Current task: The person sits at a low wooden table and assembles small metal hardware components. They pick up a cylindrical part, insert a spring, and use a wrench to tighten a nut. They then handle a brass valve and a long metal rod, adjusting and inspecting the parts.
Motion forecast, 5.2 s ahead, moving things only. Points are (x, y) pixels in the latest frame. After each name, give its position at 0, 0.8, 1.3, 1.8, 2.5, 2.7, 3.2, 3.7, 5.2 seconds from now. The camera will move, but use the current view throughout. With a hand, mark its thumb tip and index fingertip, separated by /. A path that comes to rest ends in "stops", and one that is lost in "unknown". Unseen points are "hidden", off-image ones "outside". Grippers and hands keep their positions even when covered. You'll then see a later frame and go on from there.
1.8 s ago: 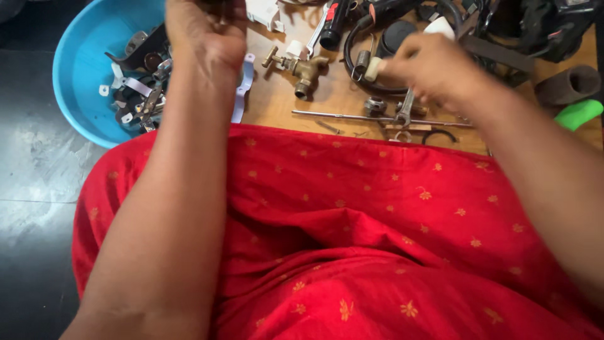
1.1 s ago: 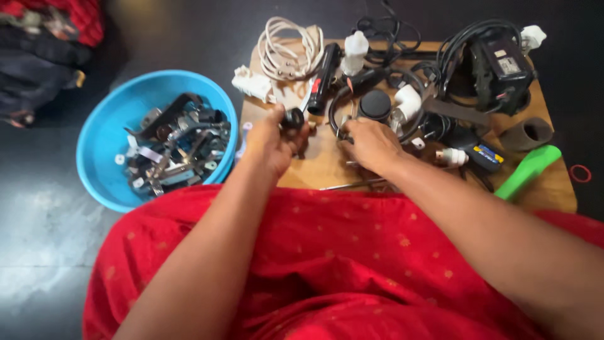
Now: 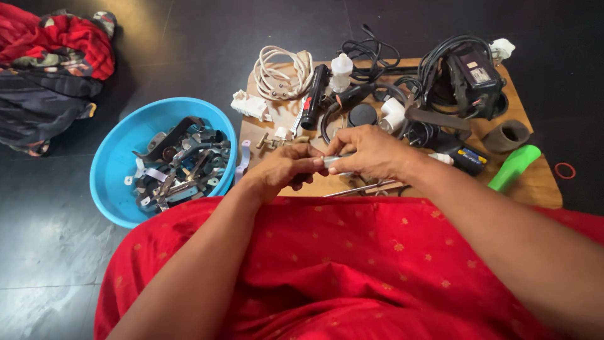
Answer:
black plastic fitting with cream tip: (315, 164) (303, 155) (302, 143) (304, 142) (301, 145) (304, 149) (301, 148) (321, 146) (343, 130)
grey metal cylinder with side hole: (334, 161) (340, 144) (331, 139) (344, 132) (338, 139) (342, 140) (332, 145) (334, 133) (325, 145)
left hand: (320, 161)/(321, 164) (315, 149)/(312, 146) (306, 139)/(299, 132) (312, 140)/(311, 132) (312, 145)/(310, 141) (316, 150)/(316, 149) (302, 130)/(305, 131) (315, 137)/(320, 136) (328, 145)/(331, 151)
right hand: (334, 171)/(332, 160) (333, 158)/(330, 141) (333, 147)/(335, 131) (346, 141)/(338, 124) (337, 150)/(334, 132) (334, 151)/(331, 134) (326, 159)/(337, 153) (339, 133)/(334, 123) (336, 135)/(334, 129)

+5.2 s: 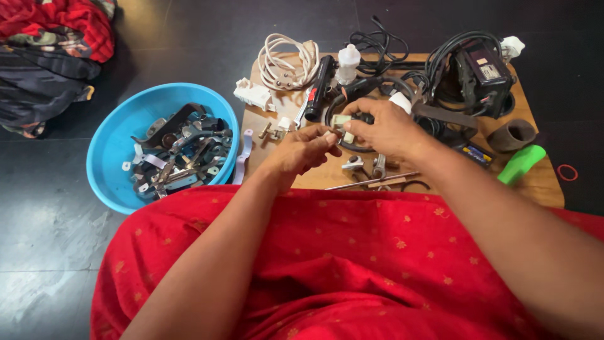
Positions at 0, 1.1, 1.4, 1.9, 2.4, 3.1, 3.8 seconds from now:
black plastic fitting with cream tip: (351, 121) (350, 146) (358, 149) (350, 140) (346, 125) (342, 133) (352, 118)
grey metal cylinder with side hole: (331, 135) hidden hidden (325, 147) (311, 134) (312, 121) (305, 130)
left hand: (335, 135)/(337, 142) (333, 156)/(331, 141) (338, 156)/(336, 139) (338, 152)/(337, 149) (293, 115)/(294, 121) (302, 112)/(308, 117) (297, 110)/(292, 118)
right hand: (344, 125)/(341, 119) (346, 152)/(346, 149) (352, 135)/(350, 150) (347, 156)/(336, 138) (344, 133)/(346, 130) (337, 141)/(336, 123) (345, 123)/(353, 106)

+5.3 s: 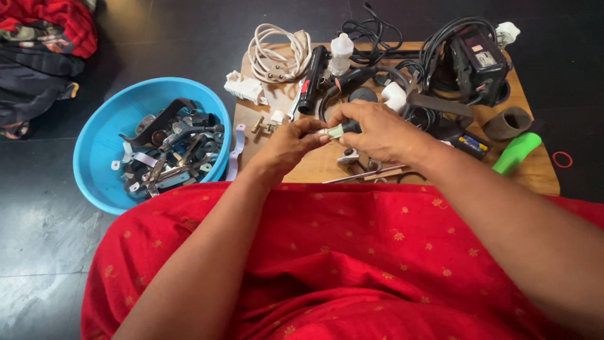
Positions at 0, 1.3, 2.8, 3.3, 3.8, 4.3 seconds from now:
black plastic fitting with cream tip: (344, 127) (345, 146) (348, 146) (345, 145) (339, 142) (347, 141)
grey metal cylinder with side hole: (320, 134) (324, 145) (322, 142) (320, 146) stops
left hand: (328, 136)/(330, 131) (330, 150)/(328, 143) (329, 150)/(326, 134) (330, 156)/(324, 142) (328, 153)/(322, 140) (335, 154)/(332, 141)
right hand: (341, 141)/(335, 124) (337, 139)/(342, 150) (342, 133)/(342, 145) (344, 153)/(337, 144) (333, 142)/(336, 140) (342, 151)/(340, 138)

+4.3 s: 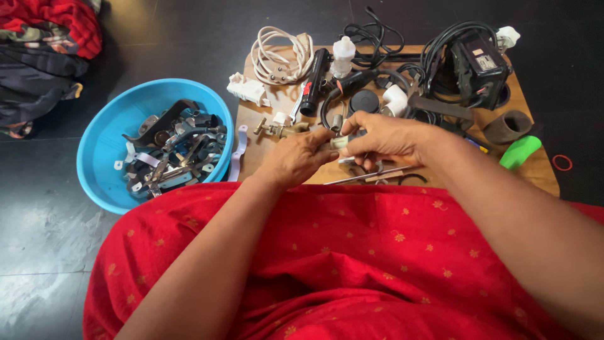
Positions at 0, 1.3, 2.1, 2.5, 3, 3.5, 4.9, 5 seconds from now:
black plastic fitting with cream tip: (348, 140) (358, 155) (351, 138) (345, 125) (345, 145) (345, 134) (346, 135) (348, 139)
grey metal cylinder with side hole: (326, 146) (327, 151) (328, 148) (320, 135) (323, 146) stops
left hand: (337, 154)/(334, 140) (336, 163)/(334, 147) (338, 157)/(334, 141) (330, 144)/(327, 127) (331, 156)/(328, 140) stops
right hand: (343, 151)/(342, 137) (351, 149)/(357, 162) (351, 152)/(341, 136) (343, 138)/(337, 118) (338, 146)/(349, 158) (339, 143)/(333, 120) (341, 119)/(353, 138) (342, 120)/(353, 141)

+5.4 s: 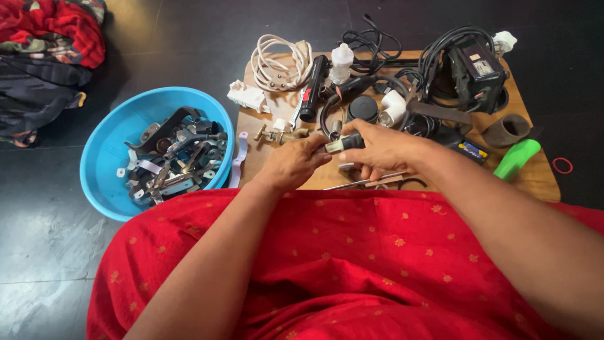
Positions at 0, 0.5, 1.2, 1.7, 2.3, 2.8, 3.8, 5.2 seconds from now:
black plastic fitting with cream tip: (347, 143) (346, 144) (348, 140) (350, 141) (348, 150) (339, 131) (342, 139) (346, 151)
left hand: (329, 156)/(325, 146) (333, 157)/(325, 144) (331, 149)/(325, 153) (329, 160)/(325, 147) (330, 159)/(328, 148) (322, 150)/(317, 137) (326, 157)/(318, 142) (335, 164)/(325, 155)
right hand: (340, 157)/(344, 137) (343, 145)/(350, 158) (345, 155)/(335, 137) (351, 153)/(339, 140) (344, 125)/(353, 164) (333, 143)/(334, 135) (342, 142)/(334, 135) (340, 126)/(353, 159)

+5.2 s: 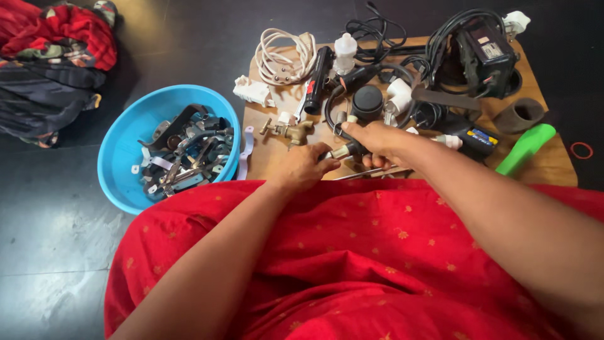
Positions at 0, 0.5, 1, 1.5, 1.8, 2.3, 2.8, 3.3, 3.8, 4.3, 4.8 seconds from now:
black plastic fitting with cream tip: (350, 149) (344, 140) (344, 138) (347, 148) (345, 149) (344, 144) (346, 141) (344, 136) (344, 138) (342, 138) (342, 127)
grey metal cylinder with side hole: (326, 157) (322, 154) (323, 153) (324, 155) (322, 155) (320, 151) (319, 148) (319, 146) stops
left hand: (339, 162)/(330, 154) (334, 160)/(324, 149) (332, 160)/(326, 149) (332, 155)/(326, 152) (331, 157)/(326, 154) (329, 154)/(321, 150) (333, 154)/(324, 143) (330, 154)/(320, 141) (332, 151)/(322, 141) stops
right hand: (343, 125)/(357, 157) (348, 144)/(340, 135) (348, 143)/(340, 131) (343, 137)/(351, 149) (344, 139)/(347, 148) (342, 128)/(347, 144) (347, 125)/(348, 144) (343, 129)/(345, 138) (341, 126)/(346, 141) (344, 126)/(353, 153) (338, 134)/(332, 119)

